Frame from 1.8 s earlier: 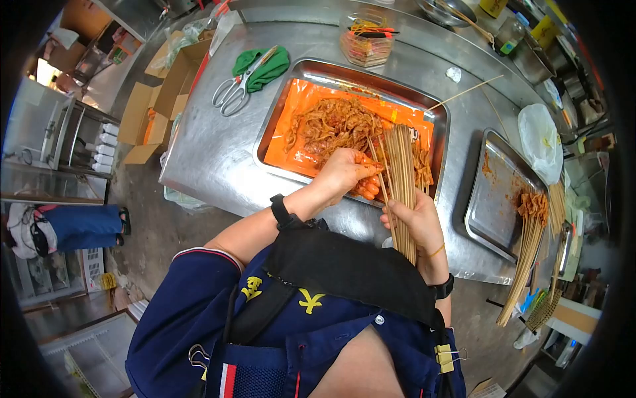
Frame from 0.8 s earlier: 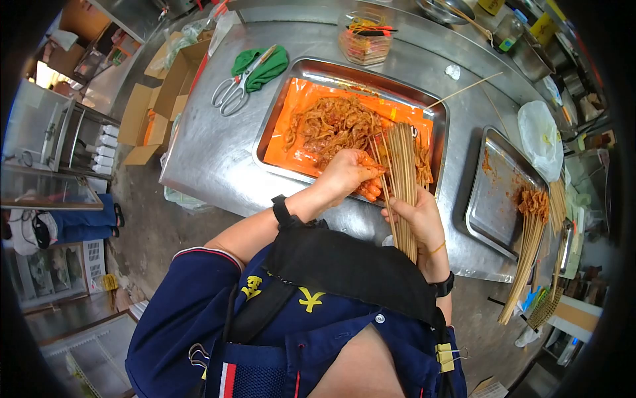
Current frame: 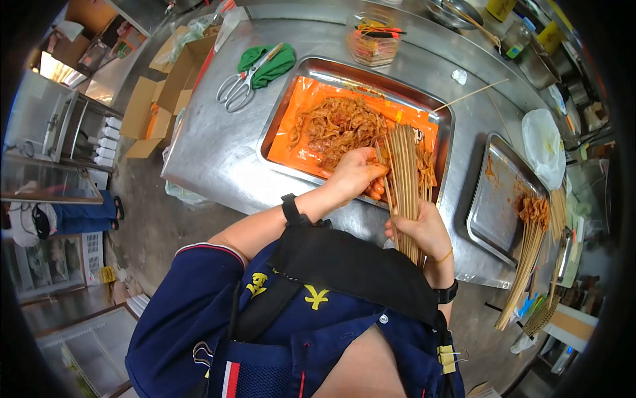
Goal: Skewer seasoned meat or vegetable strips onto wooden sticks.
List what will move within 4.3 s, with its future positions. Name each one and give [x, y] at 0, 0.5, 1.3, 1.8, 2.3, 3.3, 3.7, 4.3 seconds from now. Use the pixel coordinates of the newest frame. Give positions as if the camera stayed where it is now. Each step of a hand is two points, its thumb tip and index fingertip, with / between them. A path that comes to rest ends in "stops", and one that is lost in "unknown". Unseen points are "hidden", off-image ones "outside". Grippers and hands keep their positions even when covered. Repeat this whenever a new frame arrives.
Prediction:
bundle of wooden skewers: [405, 194] [417, 191] [421, 196] [395, 188] stops
seasoned food strip: hidden [325, 128] [375, 126] [353, 136] [352, 137] [351, 134] [353, 135] [371, 151]
single wooden skewer: [389, 193] [401, 184] [405, 189] [379, 188] [378, 189] [378, 188] [377, 190] [382, 194]
left hand: [388, 166]/[387, 167] [329, 124]/[331, 118] [372, 131]/[373, 126] [351, 132]/[355, 124] [352, 136]/[359, 128] [347, 126]/[354, 118] [354, 126]/[359, 122] [370, 149]/[375, 143]
right hand: [395, 218]/[393, 212] [404, 203]/[404, 199] [410, 211]/[408, 206] [386, 212]/[386, 205] [387, 214]/[386, 207] [386, 214]/[386, 209] [386, 215]/[385, 210] [387, 210]/[387, 207]

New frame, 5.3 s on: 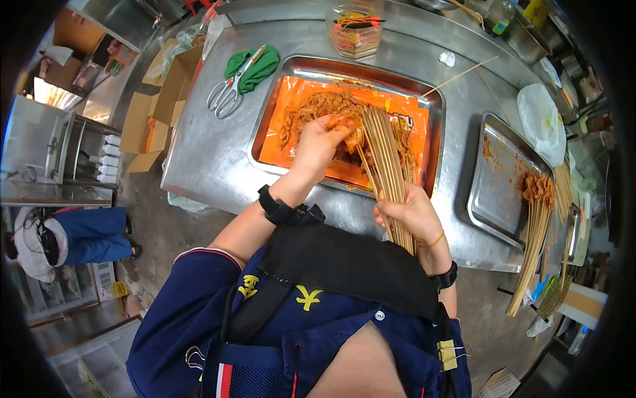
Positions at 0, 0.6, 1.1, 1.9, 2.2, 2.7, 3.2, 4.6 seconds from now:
bundle of wooden skewers: [390, 178] [401, 177] [399, 176] [395, 177] [397, 177] [395, 177] [395, 179] [405, 180]
seasoned food strip: [353, 136] [374, 158] [375, 150] hidden hidden hidden hidden hidden
single wooden skewer: [373, 183] [382, 187] [388, 180] hidden hidden hidden hidden hidden
left hand: [348, 124]/[355, 120] [369, 151]/[374, 146] [377, 141]/[372, 122] [370, 138]/[371, 144] [364, 137]/[366, 141] [362, 142]/[364, 142] [362, 143]/[364, 143] [321, 133]/[321, 128]
right hand: [381, 203]/[380, 198] [388, 198]/[388, 191] [388, 197]/[388, 189] [384, 194]/[380, 188] [387, 188]/[384, 187] [387, 193]/[384, 194] [388, 201]/[387, 197] [393, 200]/[395, 195]

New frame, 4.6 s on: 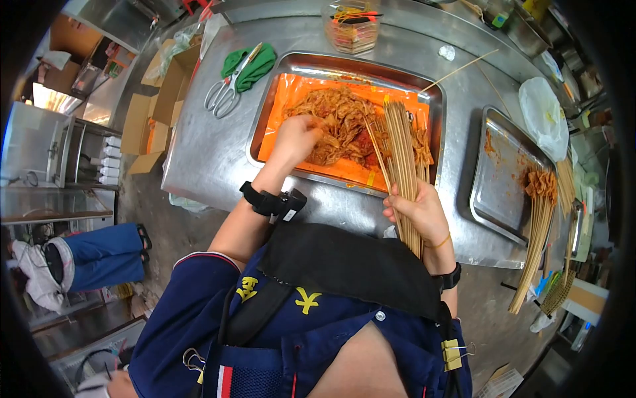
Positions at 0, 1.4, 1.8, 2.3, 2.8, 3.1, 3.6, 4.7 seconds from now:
bundle of wooden skewers: [404, 177] [394, 178] [392, 178] [393, 178] [391, 179] [388, 177] [389, 178] [388, 173]
seasoned food strip: [323, 123] [340, 128] [337, 129] [339, 133] [338, 132] [335, 132] [341, 144] [346, 143]
single wooden skewer: [386, 176] [375, 179] [373, 178] [373, 179] [371, 179] [368, 180] [373, 190] [370, 183]
left hand: [320, 131]/[319, 125] [332, 121]/[341, 113] [340, 120]/[348, 115] [336, 117]/[344, 113] [335, 119]/[343, 112] [337, 122]/[345, 117] [350, 143]/[348, 147] [343, 131]/[348, 128]
right hand: [393, 198]/[394, 193] [384, 204]/[384, 195] [383, 205]/[384, 197] [383, 205]/[383, 197] stops

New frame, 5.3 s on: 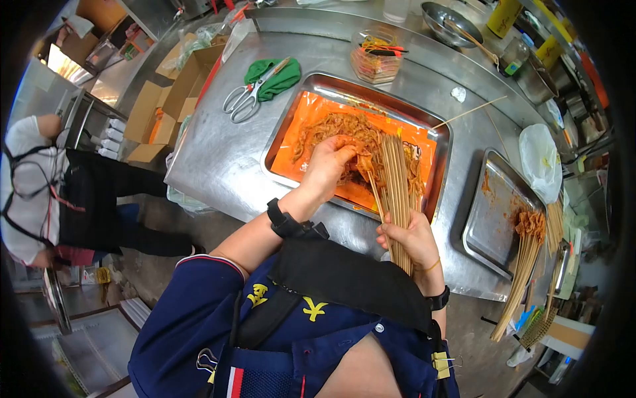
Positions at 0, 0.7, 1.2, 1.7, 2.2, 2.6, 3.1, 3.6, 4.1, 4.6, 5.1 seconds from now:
bundle of wooden skewers: [396, 202] [398, 202] [404, 204] [416, 202] [405, 201] [402, 203] [401, 213] [400, 217] [410, 224] [405, 216] [410, 215]
seasoned food strip: [362, 159] [372, 169] [381, 176] [398, 170] hidden hidden hidden hidden hidden hidden hidden
single wooden skewer: [380, 205] [383, 208] [388, 210] [405, 202] hidden hidden hidden hidden hidden hidden hidden
seasoned food strip: hidden hidden hidden hidden hidden hidden [361, 170] [362, 174] [371, 170] [366, 160] [355, 158]
left hand: [356, 149]/[362, 144] [371, 164]/[375, 159] [380, 168]/[384, 162] [395, 164]/[390, 148] [387, 162]/[390, 165] [377, 166]/[380, 170] [371, 176]/[376, 173] [371, 171]/[377, 169] [383, 175]/[384, 159] [374, 165]/[375, 153] [360, 165]/[362, 153]
right hand: [385, 225]/[387, 219] [386, 224]/[389, 219] [390, 223]/[393, 220] [406, 224]/[409, 218] [392, 219]/[388, 213] [392, 216]/[389, 215] [392, 214]/[387, 220] [390, 219]/[387, 222] [397, 220]/[393, 219] [392, 217]/[387, 219] [399, 220]/[396, 219]

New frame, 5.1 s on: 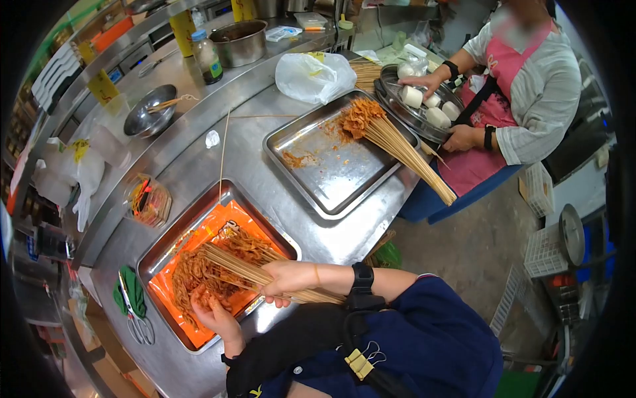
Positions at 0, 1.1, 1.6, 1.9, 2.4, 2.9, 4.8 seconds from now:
right hand: [263, 292]/[263, 290] [253, 304]/[255, 302] [258, 293]/[261, 292] stops

